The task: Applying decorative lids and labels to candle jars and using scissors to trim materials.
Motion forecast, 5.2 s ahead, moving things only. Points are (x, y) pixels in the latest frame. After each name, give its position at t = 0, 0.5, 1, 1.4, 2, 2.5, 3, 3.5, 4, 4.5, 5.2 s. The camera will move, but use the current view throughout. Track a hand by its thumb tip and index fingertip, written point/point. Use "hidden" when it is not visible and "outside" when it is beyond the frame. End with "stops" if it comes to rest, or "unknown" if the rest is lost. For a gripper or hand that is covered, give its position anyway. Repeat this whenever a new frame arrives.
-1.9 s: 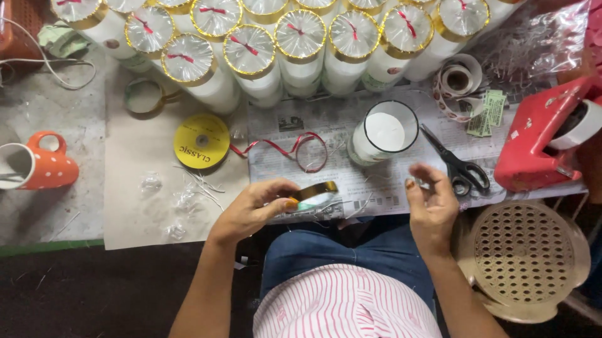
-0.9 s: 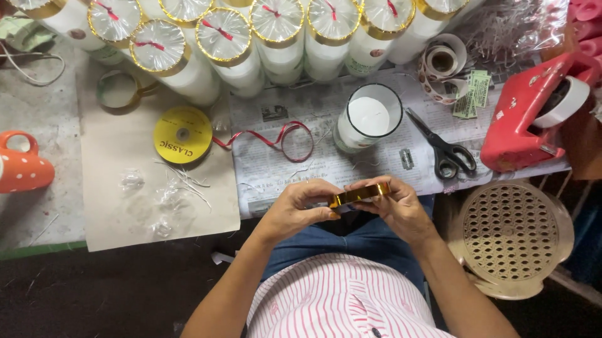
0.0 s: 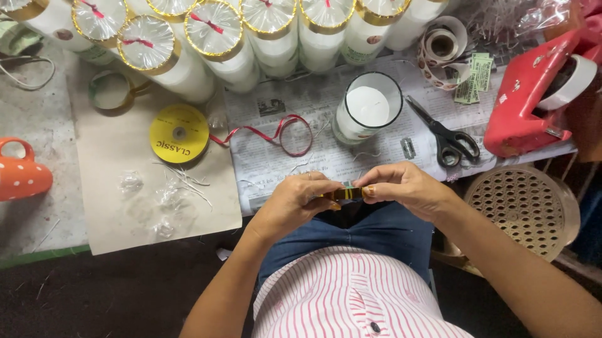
gold foil tape roll: (344, 194) (340, 197) (340, 178) (340, 174) (339, 181) (303, 138) (283, 111) (284, 107) (285, 105) (287, 102) (291, 108)
left hand: (334, 204)/(344, 190) (346, 211)/(350, 194) (355, 203)/(350, 191) (358, 199)/(353, 190) (358, 201)/(353, 188) (329, 157)/(311, 164) (313, 135)/(296, 139) (314, 132)/(298, 135) (315, 131)/(299, 132) (315, 129)/(300, 128) (316, 136)/(303, 134)
right hand: (366, 191)/(358, 186) (365, 187)/(360, 187) (377, 177)/(370, 169) (373, 174)/(371, 170) (371, 181)/(371, 178) (411, 132)/(416, 137) (412, 133)/(418, 139) (413, 133)/(418, 139) (413, 131)/(418, 137) (411, 114)/(417, 118) (406, 119)/(402, 107)

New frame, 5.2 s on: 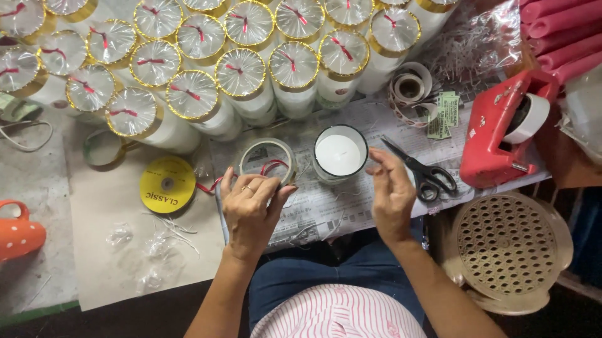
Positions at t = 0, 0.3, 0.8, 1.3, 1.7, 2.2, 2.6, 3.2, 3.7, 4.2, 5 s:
gold foil tape roll: (267, 162) (265, 162) (265, 148) (281, 144) (283, 159) (285, 156) (290, 135) (280, 173) (275, 173) (277, 136) (279, 169)
open glass candle jar: (340, 155) (340, 155) (338, 159) (338, 164) (343, 160) (344, 162) (345, 167) (338, 166) (339, 164) (337, 173) (343, 169)
left hand: (293, 187)/(280, 185) (292, 186)/(279, 185) (292, 170)/(278, 170) (309, 172)/(294, 169) (317, 178)/(302, 182) (312, 177)/(297, 179) (309, 162)/(296, 156) (316, 187)/(302, 195) (310, 188)/(296, 196) (297, 161)/(285, 157) (315, 186)/(301, 190)
right hand: (376, 166)/(373, 154) (339, 192)/(369, 141) (322, 186)/(359, 134) (335, 195)/(347, 132) (338, 193)/(370, 134) (318, 182)/(366, 142) (331, 195)/(360, 139) (349, 195)/(334, 130) (311, 186)/(359, 145) (326, 202)/(350, 142) (353, 207)/(351, 134)

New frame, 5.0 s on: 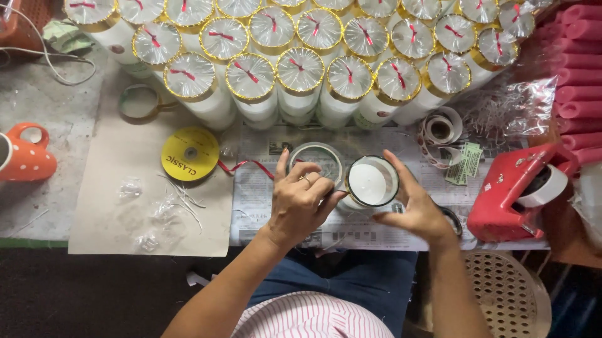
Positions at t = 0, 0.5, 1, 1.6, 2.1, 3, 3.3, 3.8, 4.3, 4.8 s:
gold foil tape roll: (315, 166) (321, 157) (338, 137) (321, 157) (319, 162) (336, 134) (324, 146) (311, 170) (303, 159) (312, 127)
left hand: (345, 191)/(330, 191) (330, 180)/(318, 182) (345, 168)/(334, 160) (347, 185)/(335, 182) (347, 189)/(334, 187) (341, 165)/(335, 157) (339, 177)/(331, 171) (342, 192)/(329, 194) (317, 184)/(304, 188) (321, 154)/(313, 150)
right hand: (370, 222)/(386, 154) (340, 199)/(391, 173) (353, 217)/(378, 162) (375, 217)/(380, 146) (338, 192)/(392, 167) (355, 217)/(373, 157) (374, 207)/(368, 150) (357, 216)/(392, 156) (331, 199)/(378, 161) (345, 219)/(373, 160)

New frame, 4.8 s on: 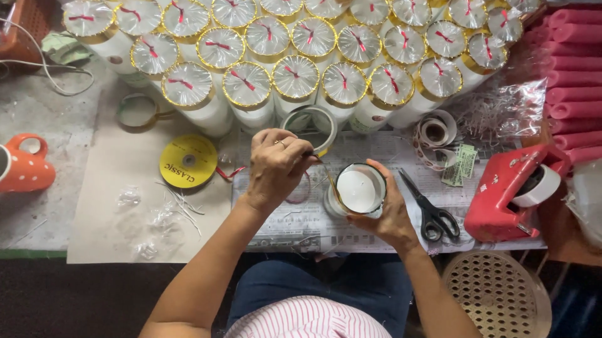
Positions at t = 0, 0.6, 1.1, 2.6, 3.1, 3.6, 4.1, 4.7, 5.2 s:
gold foil tape roll: (309, 131) (330, 143) (321, 151) (327, 140) (313, 158) (305, 169) (308, 162) (316, 156) (312, 161)
left hand: (318, 157)/(310, 153) (333, 165)/(327, 159) (331, 180)/(319, 172) (335, 166)/(327, 160) (325, 182)/(318, 177) (329, 194)/(318, 191) (324, 192)/(310, 190) (335, 181)/(324, 178) (333, 184)/(322, 184)
right hand: (343, 220)/(369, 162) (355, 221)/(362, 161) (341, 229)/(391, 184) (346, 223)/(371, 167) (360, 217)/(356, 161) (333, 224)/(379, 176) (338, 209)/(380, 171) (355, 224)/(394, 176) (435, 233)/(438, 214)

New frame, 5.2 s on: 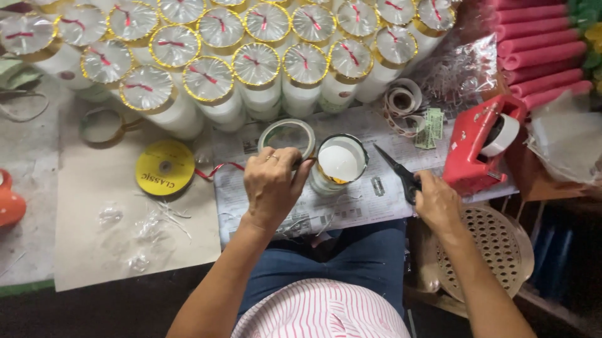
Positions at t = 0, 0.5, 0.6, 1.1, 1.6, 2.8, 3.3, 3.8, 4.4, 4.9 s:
gold foil tape roll: (287, 143) (285, 140) (284, 139) (285, 140) (288, 137) (237, 181) stops
open glass candle jar: (339, 163) (339, 163) (339, 163) (339, 163) (339, 163) (337, 162) (333, 142) (339, 142) stops
black-handled scissors: (405, 177) (392, 141) (382, 143) (326, 149) (311, 157) (387, 159) stops
strip of clear tape: hidden hidden hidden hidden hidden hidden hidden (517, 180) (437, 206) (383, 205)
left hand: (311, 161)/(300, 163) (301, 164)/(294, 167) (298, 164)/(294, 166) (298, 161)/(294, 168) (294, 158)/(296, 166) (327, 196)/(314, 139) (348, 170)/(312, 122) (318, 181)/(276, 137) (302, 188)/(292, 166) (370, 204)/(359, 194)
right hand: (417, 195)/(418, 177) (428, 168)/(406, 123) (418, 166)/(395, 126) (360, 145)/(362, 137) (330, 147)/(334, 147) (435, 206)/(440, 186) (498, 160)/(499, 162) (511, 181)/(512, 181) (443, 204)/(440, 206) (391, 203)/(391, 215)

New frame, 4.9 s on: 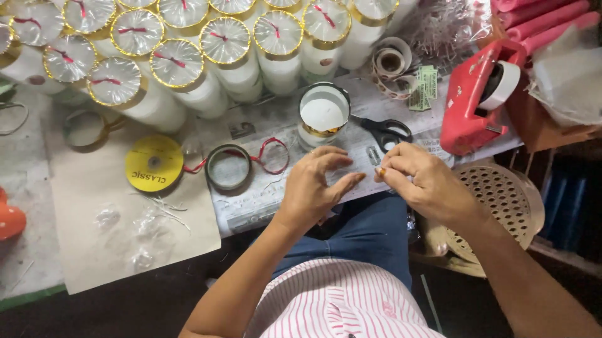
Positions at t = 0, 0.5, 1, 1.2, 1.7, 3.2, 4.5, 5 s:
strip of clear tape: (374, 174) (339, 168) (329, 145) (326, 137) (326, 131) (319, 132) hidden hidden
left hand: (359, 175)/(348, 165) (333, 164)/(331, 165) (307, 145)/(303, 145) (302, 137)/(298, 137) (304, 129)/(301, 128) (296, 135)/(298, 132) (347, 134)/(323, 118) (283, 134)/(279, 133)
right hand: (382, 170)/(384, 183) (395, 176)/(355, 150) (353, 142)/(358, 140) (350, 135)/(354, 134) (347, 128)/(352, 127) (343, 138)/(338, 133) (525, 121)/(525, 114) (508, 107)/(510, 108)

